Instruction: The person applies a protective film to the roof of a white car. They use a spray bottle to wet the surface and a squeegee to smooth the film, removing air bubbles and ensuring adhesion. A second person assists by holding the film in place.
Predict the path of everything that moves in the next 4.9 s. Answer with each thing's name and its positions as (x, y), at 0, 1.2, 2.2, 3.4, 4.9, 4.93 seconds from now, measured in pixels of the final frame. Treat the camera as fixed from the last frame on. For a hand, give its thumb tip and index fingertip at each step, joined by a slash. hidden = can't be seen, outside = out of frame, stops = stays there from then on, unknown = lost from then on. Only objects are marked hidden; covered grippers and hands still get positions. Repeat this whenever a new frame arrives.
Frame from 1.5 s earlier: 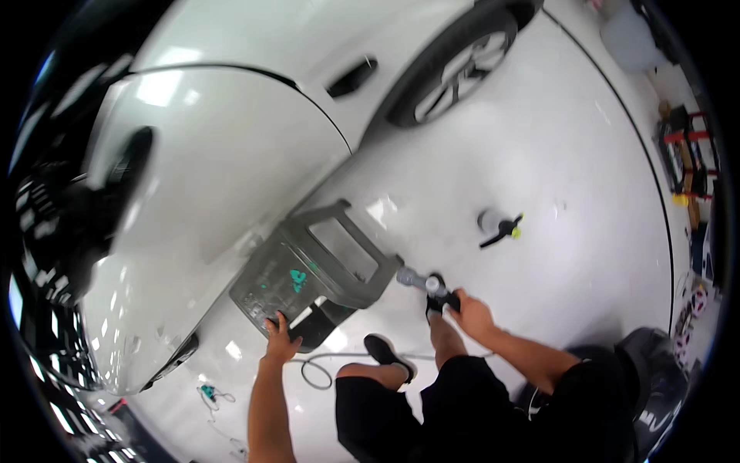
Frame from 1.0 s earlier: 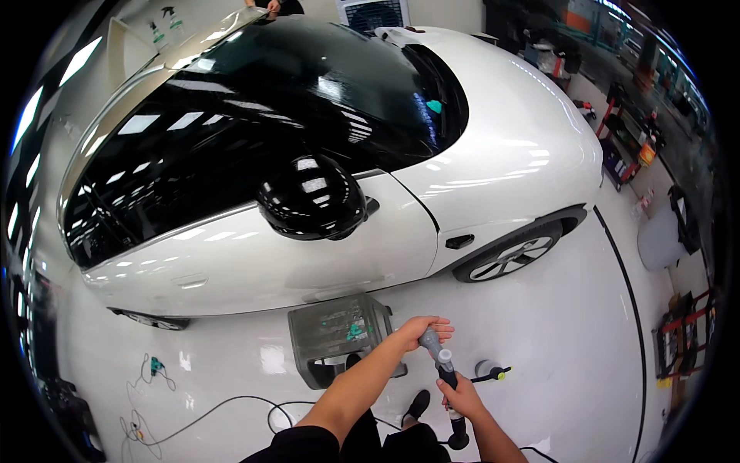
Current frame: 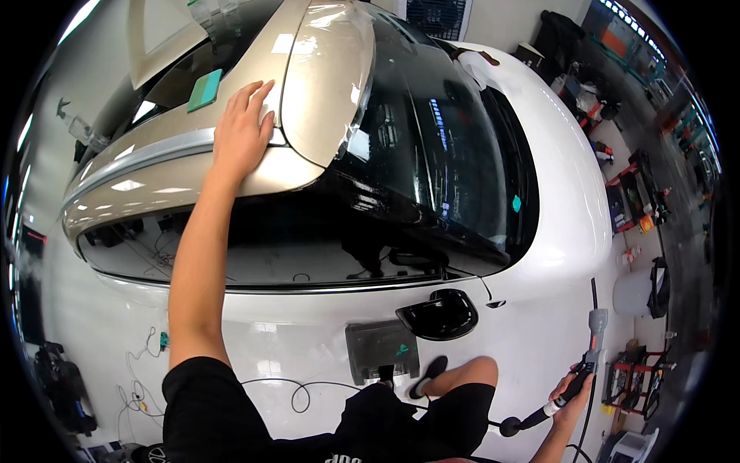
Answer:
gray and black steamer gun: (589, 361) (419, 267) (369, 270) (347, 310) (525, 398) (529, 410)
clear protective film: (331, 75) (340, 53) (339, 54) (349, 60) (339, 49) (337, 52)
left hand: (267, 113)/(270, 85) (342, 168)/(342, 156) (313, 145)/(320, 140) (322, 122)/(315, 126) (308, 105)/(306, 112) (307, 104)/(305, 111)
right hand: (591, 372)/(569, 369) (426, 293)/(425, 318) (377, 309)/(388, 316) (362, 344)/(389, 328) (509, 422)/(524, 399) (514, 430)/(527, 409)

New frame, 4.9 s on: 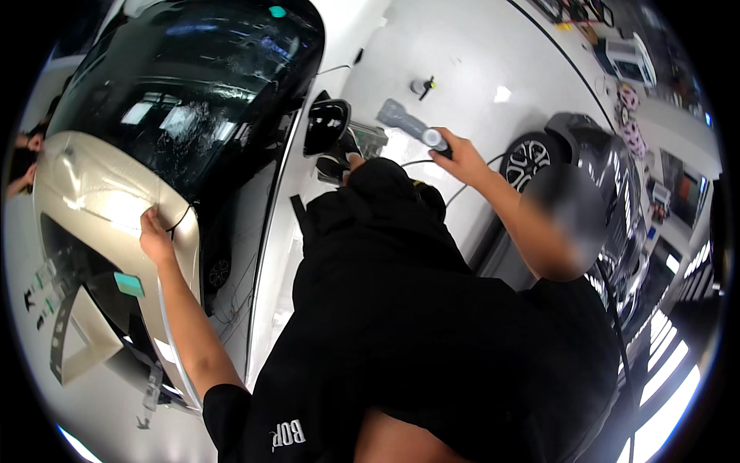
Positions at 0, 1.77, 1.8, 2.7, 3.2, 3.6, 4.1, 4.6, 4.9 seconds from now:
left hand: (151, 210)/(154, 206) (171, 222)/(168, 216) (171, 223)/(168, 216) (179, 224)/(172, 220) stops
right hand: (427, 158)/(426, 134) (185, 201)/(175, 201) (185, 201)/(175, 201) (186, 201)/(182, 199) stops

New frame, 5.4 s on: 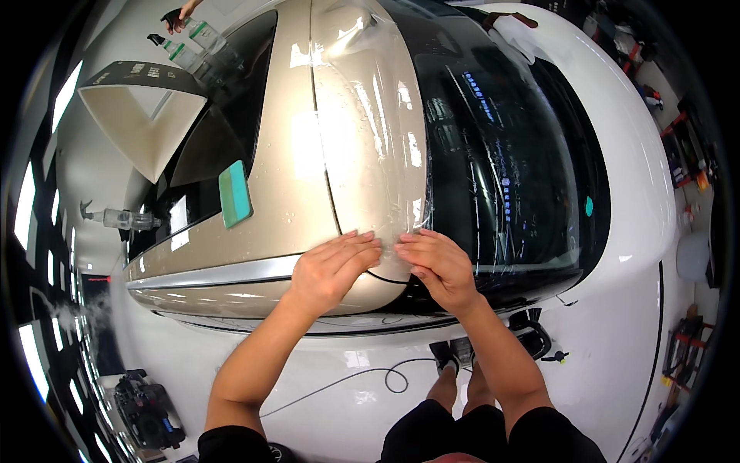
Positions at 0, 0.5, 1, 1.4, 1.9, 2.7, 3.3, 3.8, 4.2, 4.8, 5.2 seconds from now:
clear protective film: (373, 125) (377, 125) (378, 124) (380, 135) (379, 153) (376, 159) (376, 150) (373, 110) (372, 93) (374, 92) (375, 99)
left hand: (373, 262)/(374, 253) (372, 263)/(375, 251) (376, 252)/(379, 245) (386, 253)/(388, 248) (381, 276)/(383, 273) (379, 287)/(379, 280) (374, 287)/(379, 278) (381, 278)/(390, 270) (375, 286)/(388, 273) (381, 287)/(393, 273) (382, 265)/(389, 259)
right hand: (409, 267)/(403, 250) (413, 260)/(404, 251) (415, 252)/(408, 247) (423, 249)/(418, 248) (425, 270)/(417, 270) (422, 283)/(420, 280) (415, 284)/(416, 278) (423, 277)/(419, 267) (409, 55)/(399, 42) (411, 237)/(395, 198) (411, 267)/(404, 247)

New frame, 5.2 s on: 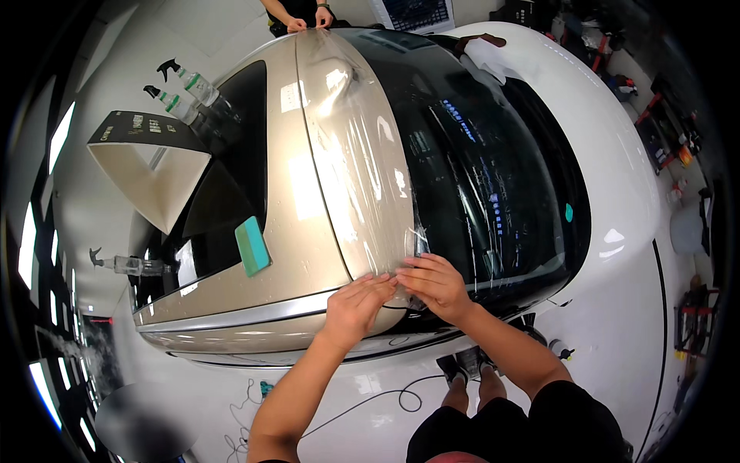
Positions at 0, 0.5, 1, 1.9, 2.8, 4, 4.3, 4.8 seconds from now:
clear protective film: (364, 156) (363, 174) (363, 170) (367, 170) (369, 204) (364, 167) (356, 145) (351, 128)
left hand: (384, 294)/(389, 288) (393, 292)/(397, 287) (384, 297)/(387, 291) (387, 297)/(391, 293) (380, 315)/(386, 305) (373, 317)/(387, 305) (369, 318)/(385, 305) (376, 317)/(391, 303)
right hand: (408, 292)/(401, 277) (427, 289)/(424, 281) (419, 292)/(415, 286) (423, 294)/(419, 288) (417, 306)/(415, 300) (417, 312)/(412, 302) stops

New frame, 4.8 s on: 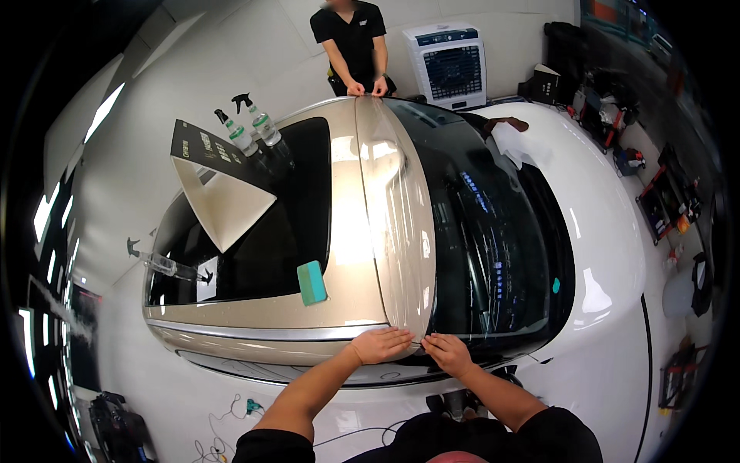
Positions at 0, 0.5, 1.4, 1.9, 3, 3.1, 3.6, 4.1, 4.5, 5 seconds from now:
right hand: (428, 350)/(423, 341) (427, 351)/(423, 340) (427, 350)/(423, 340) (430, 352)/(423, 342) (415, 182)/(408, 169) (407, 171)/(399, 158) (394, 145)/(389, 143) (421, 158)/(415, 159) (420, 172)/(416, 169) (420, 164)/(418, 155)

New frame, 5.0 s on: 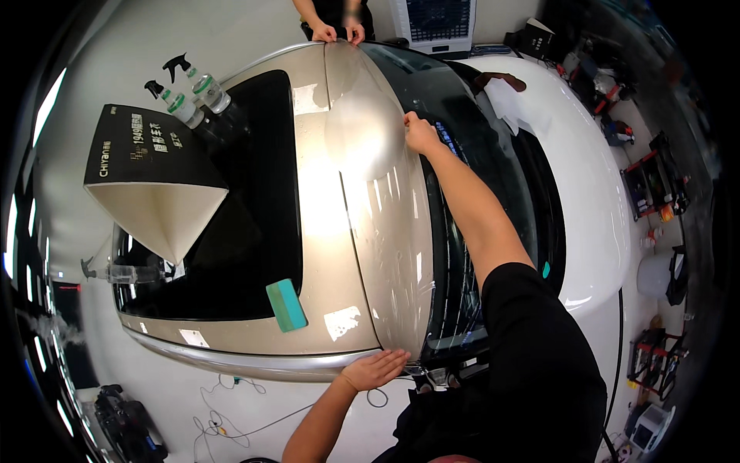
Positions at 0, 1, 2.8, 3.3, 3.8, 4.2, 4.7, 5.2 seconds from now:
right hand: (410, 131)/(408, 119) (414, 131)/(407, 114) (464, 235)/(464, 216) stops

